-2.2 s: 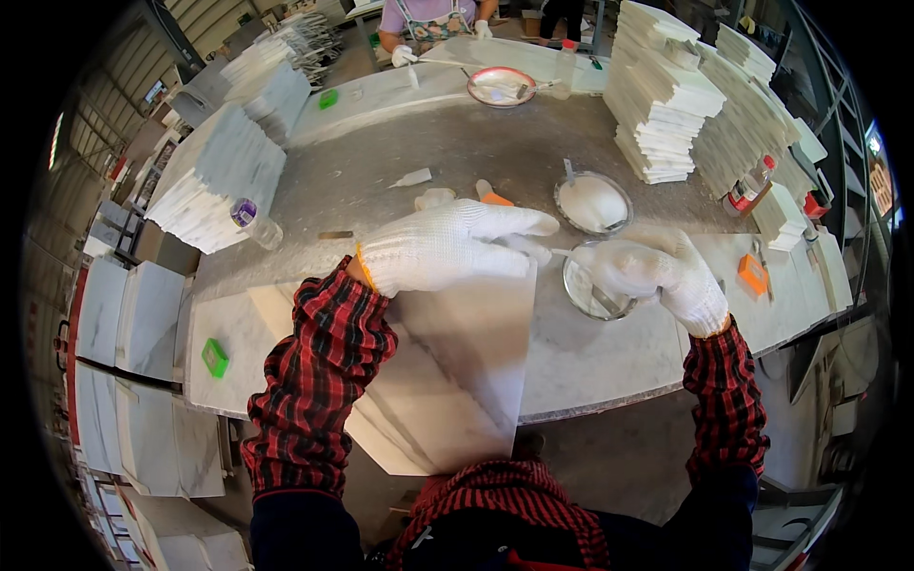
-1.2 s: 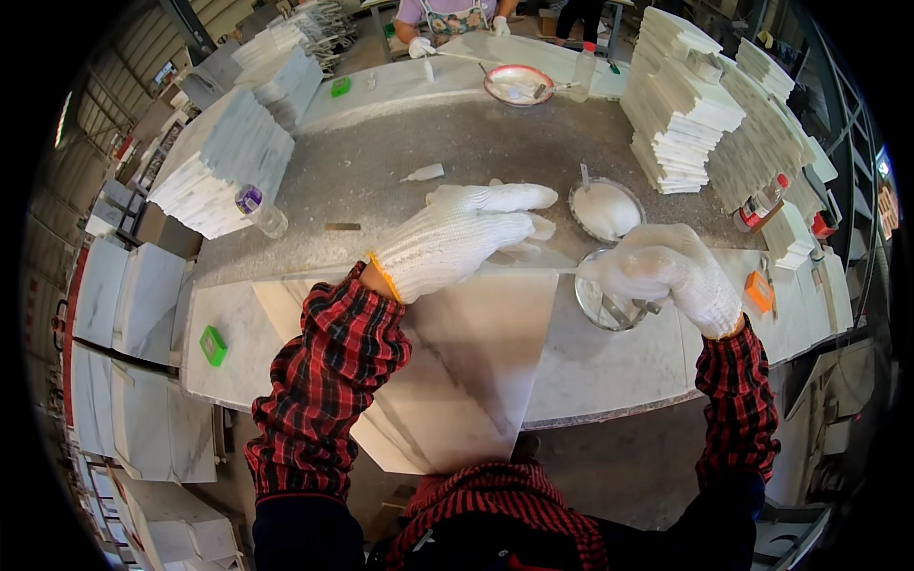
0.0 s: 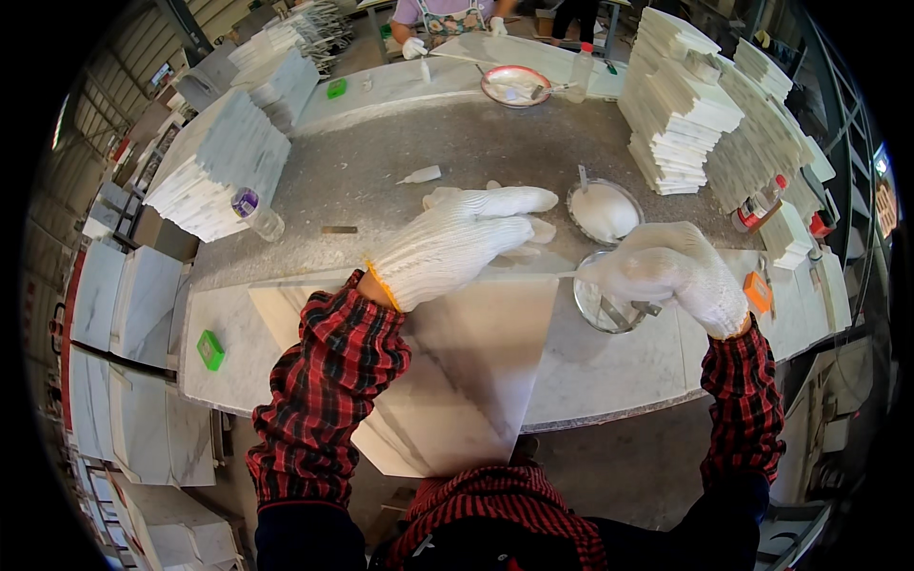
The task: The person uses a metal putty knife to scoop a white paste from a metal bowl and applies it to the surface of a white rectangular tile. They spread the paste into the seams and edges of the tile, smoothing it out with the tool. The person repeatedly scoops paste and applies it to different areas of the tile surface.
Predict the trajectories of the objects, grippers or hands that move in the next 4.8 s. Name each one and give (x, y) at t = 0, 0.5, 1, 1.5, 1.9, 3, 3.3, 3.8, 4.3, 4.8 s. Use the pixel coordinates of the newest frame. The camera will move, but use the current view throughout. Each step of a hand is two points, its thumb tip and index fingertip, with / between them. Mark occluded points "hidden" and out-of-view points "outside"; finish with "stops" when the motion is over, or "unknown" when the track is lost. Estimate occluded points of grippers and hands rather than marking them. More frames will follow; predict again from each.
metal putty knife: (613, 313) (613, 313) (613, 313) (613, 313) (613, 313) (616, 307) (625, 293) (599, 283) stops
small translucent glue bottle: (600, 274) (597, 273) (726, 265) (689, 315) stops
left hand: (527, 242)/(542, 207) (522, 244)/(541, 217) (514, 248)/(543, 239) (523, 224)/(536, 215) (528, 229)/(539, 216) (531, 238)/(545, 217) (531, 228)/(542, 220) (517, 232)/(537, 229) (519, 252)/(535, 237) (522, 227)/(543, 211)
right hand: (638, 265)/(627, 273) (633, 265)/(622, 271) (724, 269)/(710, 263) (682, 309)/(689, 310) (682, 337)/(698, 324) (638, 319)/(630, 314) (656, 313)/(646, 304) (644, 296)/(629, 281) (646, 297)/(634, 281) (647, 302)/(638, 287)

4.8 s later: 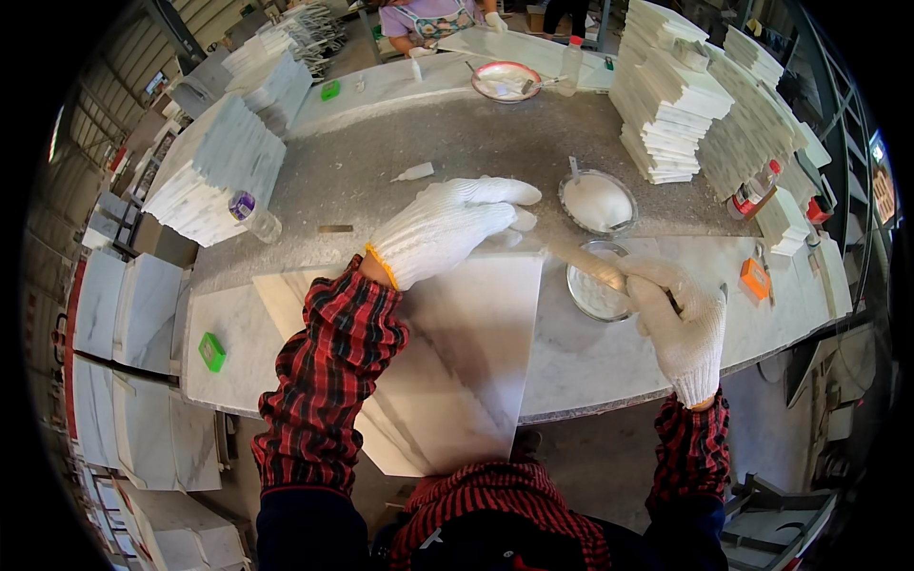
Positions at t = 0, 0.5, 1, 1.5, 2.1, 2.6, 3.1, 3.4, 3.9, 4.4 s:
white marble tile: (437, 360) (435, 357) (434, 365) (428, 372) (432, 381) (416, 368) (417, 362) (431, 369) (458, 341) (462, 335)
metal putty knife: (588, 263) (619, 263) (603, 295) (607, 304) (609, 301) (590, 255) (512, 257) (570, 236) (541, 277) (528, 255)
left hand: (509, 217)/(530, 201) (507, 209)/(527, 203) (540, 256)/(544, 187) (538, 226)/(531, 186) (494, 204)/(507, 168) (450, 231)/(450, 207) (449, 229)/(451, 211) (444, 236)/(449, 212) (432, 245)/(442, 223) (427, 245)/(434, 225)
right hand: (636, 286)/(627, 272) (644, 282)/(639, 271) (611, 301)/(614, 298) (620, 310)/(627, 304) (627, 303)/(629, 305) (634, 230)/(619, 218) (553, 217)/(545, 212) (610, 216)/(597, 214) (539, 316)/(512, 293) (531, 300)/(500, 278)

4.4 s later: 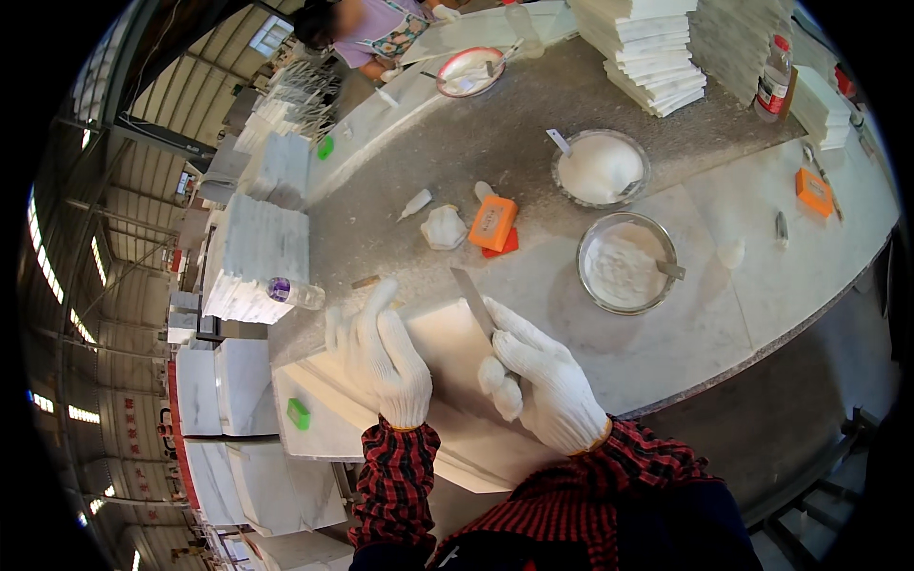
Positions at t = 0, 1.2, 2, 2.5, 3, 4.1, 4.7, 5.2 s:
white marble tile: (443, 388) (423, 403) (428, 405) (422, 409) (423, 416) (445, 406) (452, 395) (455, 392)
metal putty knife: (473, 300) (461, 308) (457, 306) (471, 261) (540, 237) (540, 272) (497, 288) (488, 270)
left hand: (381, 316)/(388, 290) (467, 343)/(412, 299) (468, 336)/(418, 296) (466, 345)/(368, 286) (465, 333)/(366, 273) (472, 287)/(431, 245) (426, 290)/(424, 260) (429, 293)/(421, 261)
right hand: (504, 337)/(484, 311) (499, 281)/(476, 290) (514, 295)/(491, 288) (521, 268)/(492, 251) (594, 283)/(578, 246) (570, 292)/(561, 266) (519, 325)/(509, 292) (509, 304)/(501, 276)

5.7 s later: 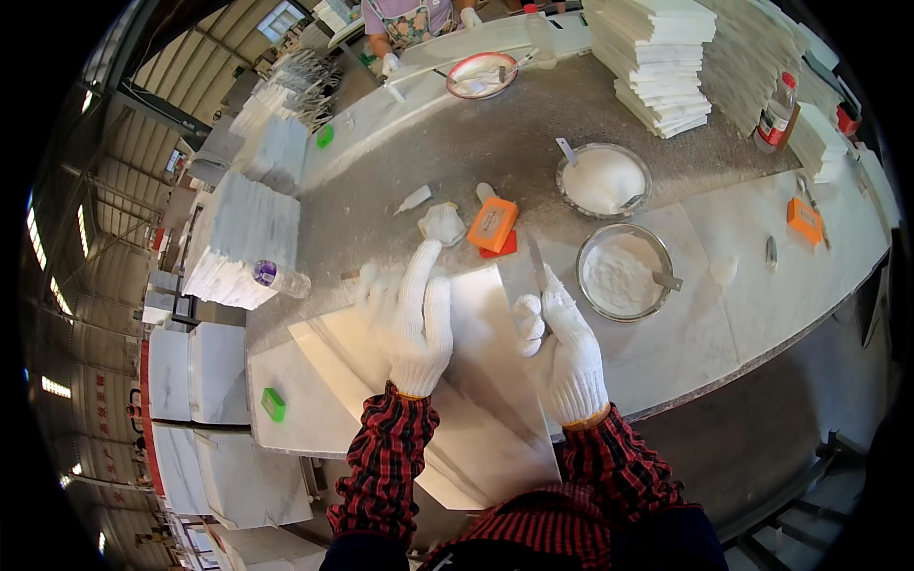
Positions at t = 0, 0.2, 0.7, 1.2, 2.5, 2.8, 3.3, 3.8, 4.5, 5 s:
white marble tile: (446, 385) (443, 390) (426, 396) (434, 393) (406, 394) (398, 392) (511, 405) (501, 412) (482, 410) (485, 418)
metal putty knife: (537, 264) (539, 232) (525, 228) (498, 243) hidden hidden hidden hidden hidden hidden
left hand: (431, 285)/(429, 250) (417, 289)/(404, 250) (433, 297)/(418, 259) (430, 330)/(409, 302) (354, 486)/(360, 489) (270, 459)/(274, 463) (344, 407)/(338, 412) (362, 393)/(343, 399) (352, 390)/(349, 383) (372, 392)/(359, 368)
right hand: (558, 288)/(537, 265) (546, 265)/(547, 239) (554, 252)/(538, 246) (532, 272)/(525, 263) (555, 325)/(558, 290) (606, 350)/(581, 315) (621, 435)/(620, 414) (616, 455)/(616, 435) (564, 451)/(572, 445) (561, 450)/(560, 441)

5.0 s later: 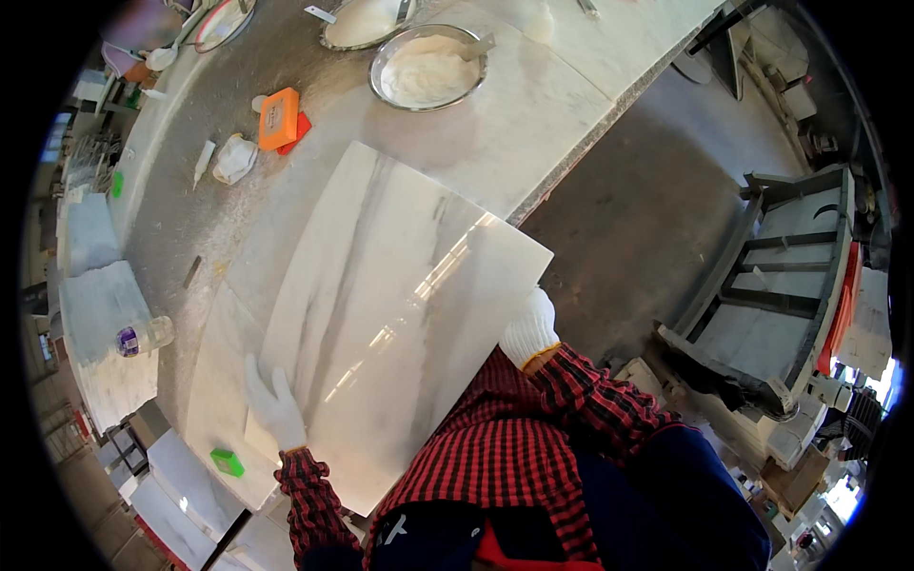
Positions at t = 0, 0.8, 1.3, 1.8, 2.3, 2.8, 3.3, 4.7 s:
white marble tile: (393, 314) (396, 295) (397, 293) (394, 296) (373, 302) (317, 293) (347, 300) (316, 291)
metal putty knife: hidden (580, 227) (546, 221) (508, 290) (420, 333) (393, 316) (351, 285) (439, 64)
left hand: (277, 372)/(250, 358) (548, 316)/(561, 276) (383, 259)/(367, 233) (299, 267)/(274, 252) (275, 249)/(266, 252) (179, 346)/(190, 341) (254, 382)/(258, 366) (281, 132)/(260, 77)
right hand: (491, 294)/(484, 288) (599, 243)/(586, 235) (579, 224)/(558, 230) (536, 284)/(515, 289) (450, 325)/(432, 331) (440, 292)/(427, 298) (385, 258)/(379, 257) (478, 58)/(470, 54)

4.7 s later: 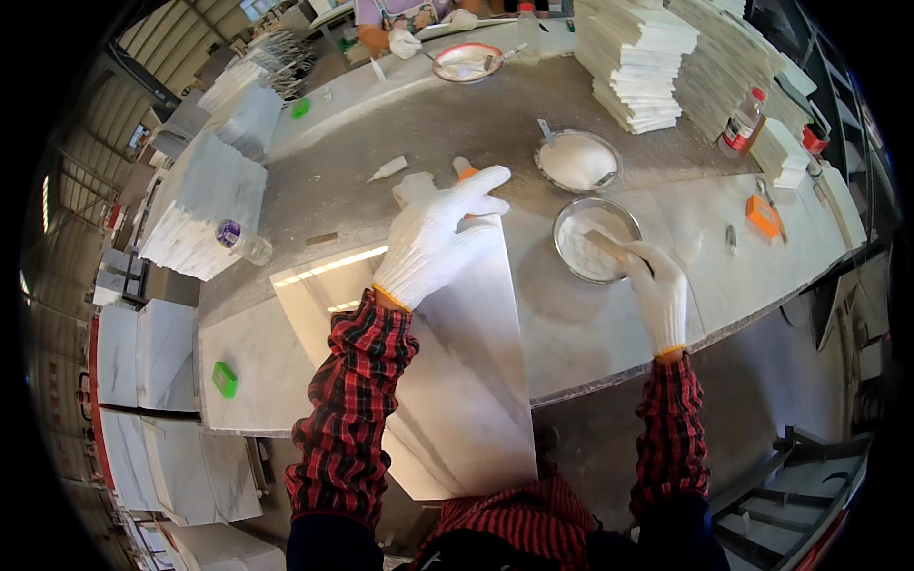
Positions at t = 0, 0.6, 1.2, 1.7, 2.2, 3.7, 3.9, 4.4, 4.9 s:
metal putty knife: (606, 244) (592, 241) (594, 225) (533, 210) (533, 211) (592, 232) (559, 216) (524, 212) (548, 202)
right hand: (633, 257)/(629, 249) (611, 240)/(607, 240) (625, 238)/(610, 230) (575, 216)/(560, 210) (569, 214)/(558, 207) (623, 246)/(610, 236) (598, 227)/(586, 217) (567, 219)/(560, 207) (587, 212)/(577, 199)

